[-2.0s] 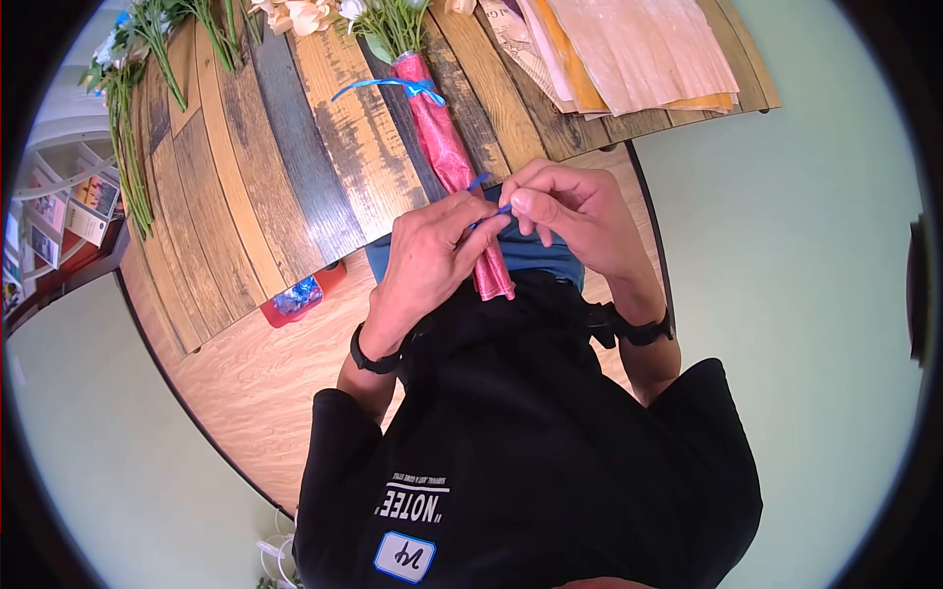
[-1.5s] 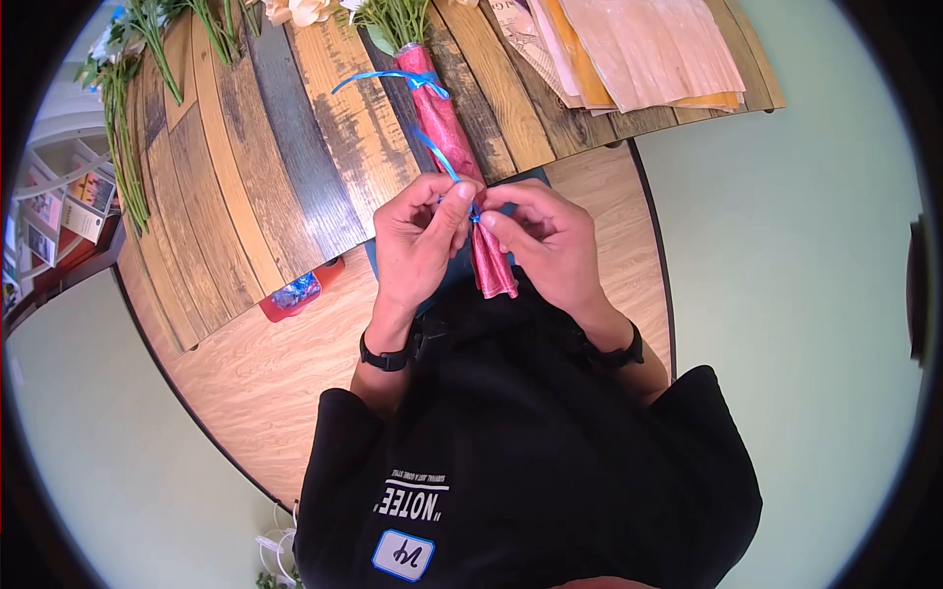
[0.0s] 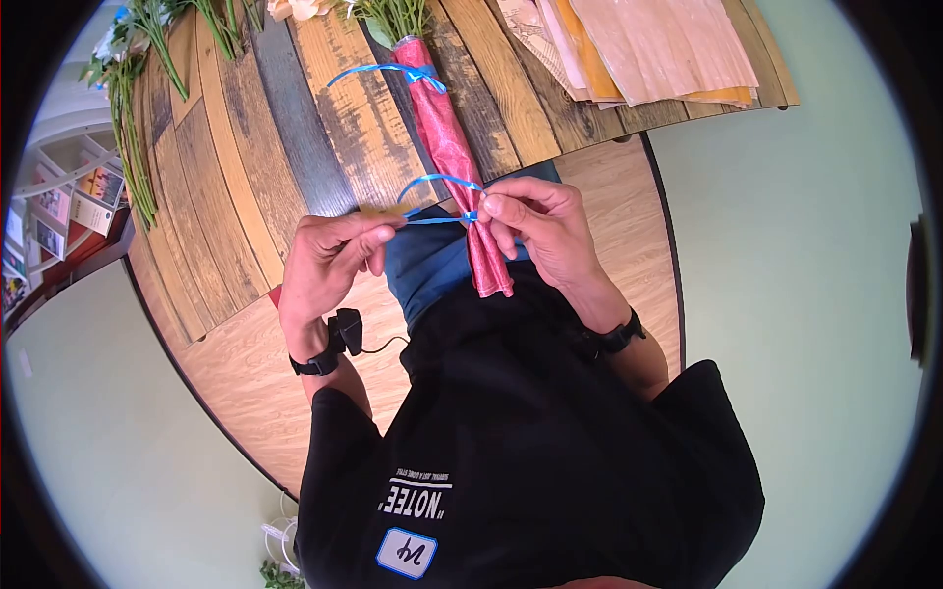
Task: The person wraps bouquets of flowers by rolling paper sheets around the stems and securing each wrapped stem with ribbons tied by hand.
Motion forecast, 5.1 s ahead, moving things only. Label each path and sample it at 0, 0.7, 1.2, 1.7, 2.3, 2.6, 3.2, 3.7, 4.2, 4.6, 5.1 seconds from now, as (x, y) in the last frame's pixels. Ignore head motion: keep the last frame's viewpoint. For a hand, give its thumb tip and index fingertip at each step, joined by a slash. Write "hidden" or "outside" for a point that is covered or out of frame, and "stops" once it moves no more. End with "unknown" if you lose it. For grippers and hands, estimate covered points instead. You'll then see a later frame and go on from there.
blue ribbon strand: (469, 216) (468, 216) (470, 214) (480, 196) (478, 200) (480, 200) (481, 196) (472, 199) (478, 191) (474, 208) (474, 213)
left hand: (393, 234)/(402, 227) (470, 179)/(474, 164) (414, 163)/(398, 116) (466, 214)/(478, 181) (464, 224)/(466, 196) (468, 223)/(467, 208) (471, 219)/(467, 216) (463, 214)/(460, 216) stops
right hand: (497, 198)/(482, 197) (482, 218)/(474, 213) (486, 204)/(476, 208) (482, 205)/(475, 209) (484, 202)/(475, 203) (484, 201)/(475, 202) (483, 201)/(476, 201) (481, 215)/(486, 192) (482, 218)/(480, 198) (484, 222)/(484, 209) (485, 230)/(485, 212)

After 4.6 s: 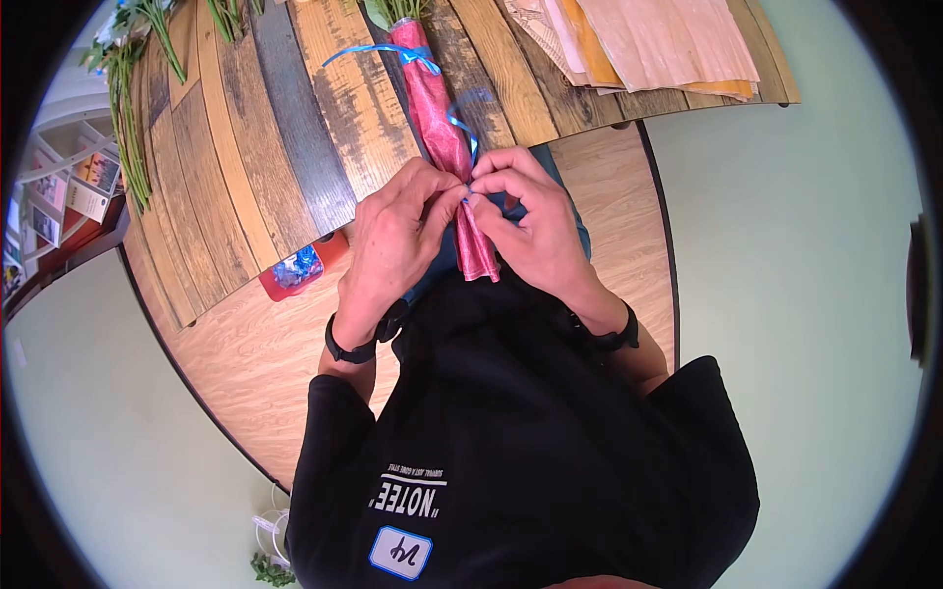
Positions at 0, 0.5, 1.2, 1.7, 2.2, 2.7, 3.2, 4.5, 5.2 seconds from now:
right hand: (478, 203)/(479, 190) (479, 211)/(479, 193) (478, 200)/(479, 182) (482, 209)/(481, 195) (477, 203)/(481, 186) (475, 207)/(480, 192) (469, 218)/(478, 195) (491, 213)/(492, 200) (510, 213)/(514, 205)

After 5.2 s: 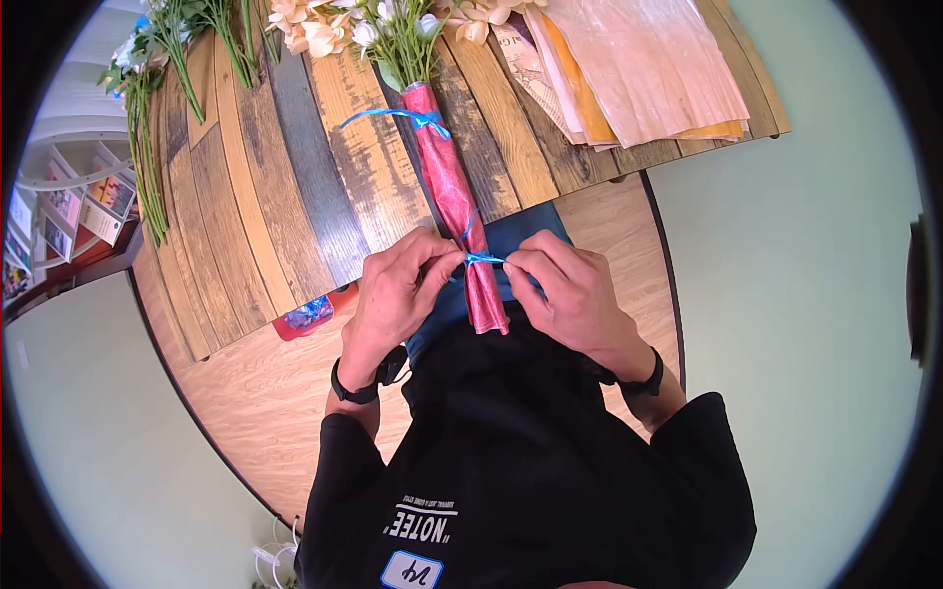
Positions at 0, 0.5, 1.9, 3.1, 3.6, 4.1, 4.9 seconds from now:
peach flower bouquet in red wrap: (420, 100) (420, 100) (424, 96) (356, 203) (420, 205) (666, 160) outside
blue ribbon strand: (479, 259) (476, 257) (473, 234) (527, 325) (549, 322) (670, 240) (803, 127)
stack of wrapping paper sheets: (582, 91) (582, 91) (582, 91) (582, 91) (582, 91) (582, 91) (623, 39)
pale pink paper sheet: (648, 63) (648, 63) (648, 63) (648, 63) (648, 63) (648, 63) (639, 42)
left hand: (458, 257)/(452, 255) (440, 247)/(430, 248) (467, 281)/(468, 272) (393, 215)/(424, 234) (476, 243)/(497, 263) (709, 230)/(691, 196) (594, 148)/(607, 83)
right hand: (514, 270)/(518, 263) (531, 262)/(532, 258) (462, 241)/(468, 269) (550, 340)/(538, 350) (538, 350)/(538, 328) (664, 258)/(670, 241) (765, 28)/(766, 23)

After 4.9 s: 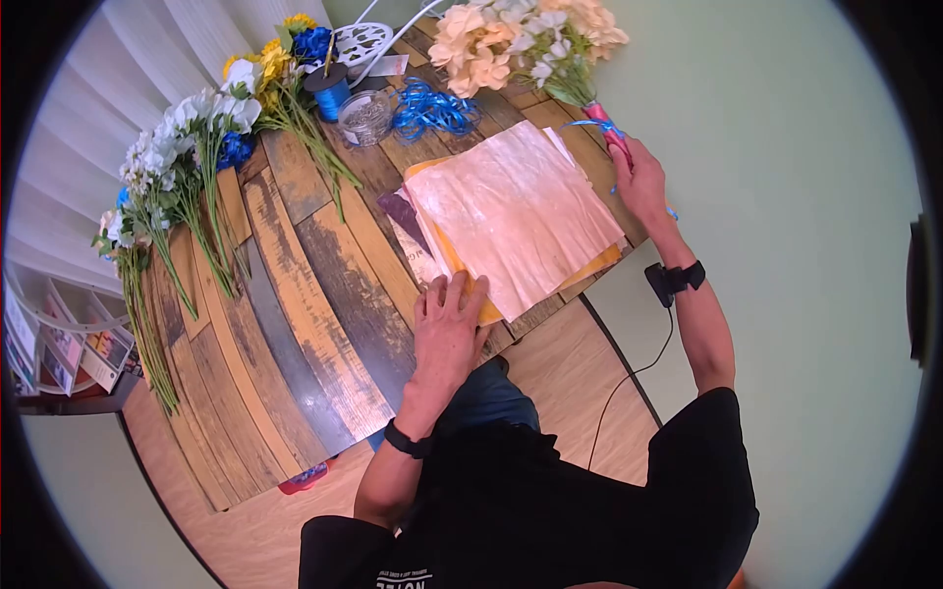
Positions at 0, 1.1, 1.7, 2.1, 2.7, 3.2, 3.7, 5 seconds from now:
peach flower bouquet in red wrap: (592, 107) (590, 103) (582, 122) (579, 123) (579, 123) (579, 123) (579, 123) (570, 125)
blue ribbon strand: (672, 215) (667, 207) (661, 201) (656, 198) stops
stack of wrapping paper sheets: (494, 228) (477, 252) (440, 283) stops
pale pink paper sheet: (513, 216) (492, 242) (456, 272) (451, 278) stops
tangle of blue ribbons: (432, 110) (432, 110) (432, 110) (432, 110) (413, 110) (382, 158) (395, 156) (395, 156)
left hand: (487, 328)/(484, 279) (451, 357)/(466, 324) (408, 403)/(417, 366) (406, 403)/(403, 374) (398, 396)/(391, 369) (396, 394)/(391, 373) (400, 401)/(396, 377) (392, 406)/(393, 388)
right hand: (615, 147)/(618, 137) (612, 140)/(614, 127) (603, 150)/(610, 142) (504, 143)/(509, 105) (412, 130)/(421, 105) (383, 181)/(371, 162) (438, 180)/(421, 148) (576, 135)/(577, 130)

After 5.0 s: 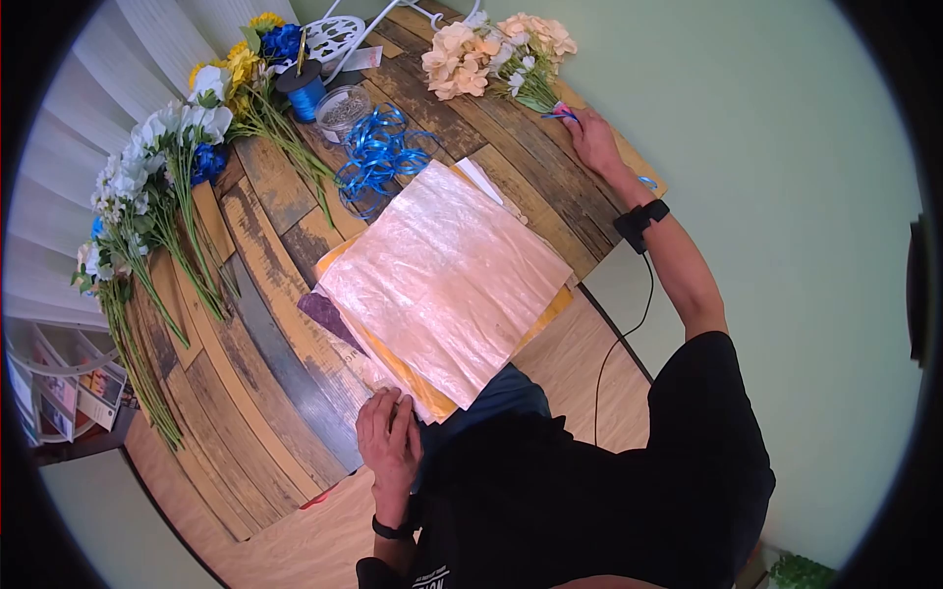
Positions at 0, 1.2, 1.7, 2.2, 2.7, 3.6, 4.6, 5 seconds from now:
peach flower bouquet in red wrap: (558, 107) (542, 107) (553, 106) (524, 136) stops
pale pink paper sheet: (446, 281) (446, 281) (446, 281) (446, 281) (456, 271) (471, 259) (474, 255) (476, 249)
left hand: (409, 416)/(408, 398) (414, 413)/(410, 394) (414, 421)/(405, 399) (409, 419)/(400, 403) (418, 398)/(403, 383) (439, 382)/(429, 366) stops
right hand: (566, 118)/(566, 112) (551, 117)/(553, 113) (569, 113)/(567, 105) (525, 185)/(532, 168) (533, 237)/(542, 228) (528, 214)/(542, 198) (508, 204)/(525, 198) (516, 187)/(529, 195)

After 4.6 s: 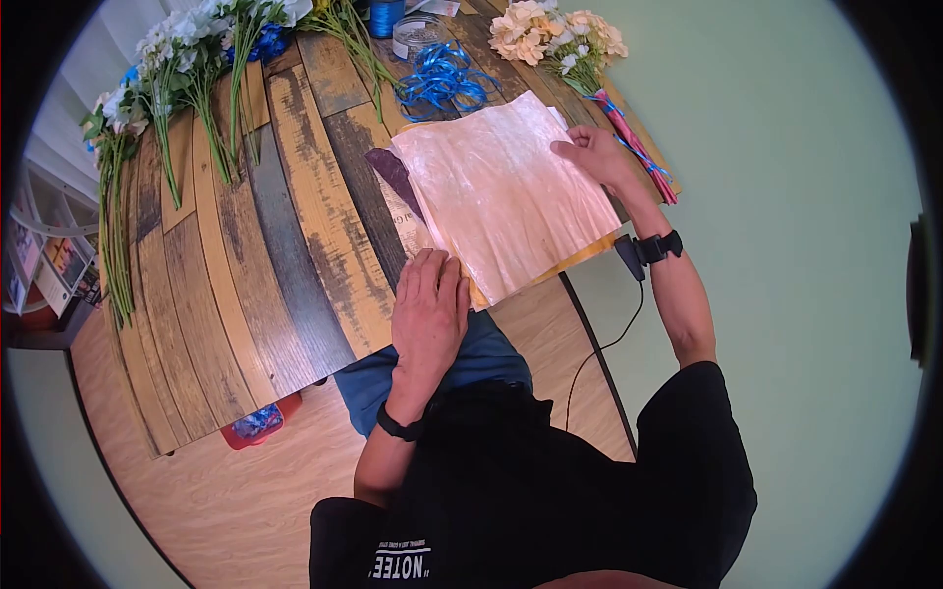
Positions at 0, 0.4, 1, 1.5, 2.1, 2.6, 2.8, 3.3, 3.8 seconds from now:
pale pink paper sheet: (504, 191) (515, 178) (452, 162) (266, 200) (291, 288) (291, 275) stops
left hand: (461, 281)/(455, 258) (457, 283)/(450, 261) (421, 278)/(393, 244) (252, 341)/(269, 303) (235, 369)/(211, 350) (233, 354)/(211, 334) (215, 360)/(195, 348) (198, 370)/(194, 360) (167, 238)/(168, 245)
right hand: (553, 147)/(567, 149) (572, 125)/(579, 137) (428, 103)/(442, 102) (144, 147)/(178, 136) (328, 230)/(344, 237) (333, 219)/(354, 225) (338, 215)/(358, 206) (358, 340)/(359, 333) (374, 321)/(379, 315)

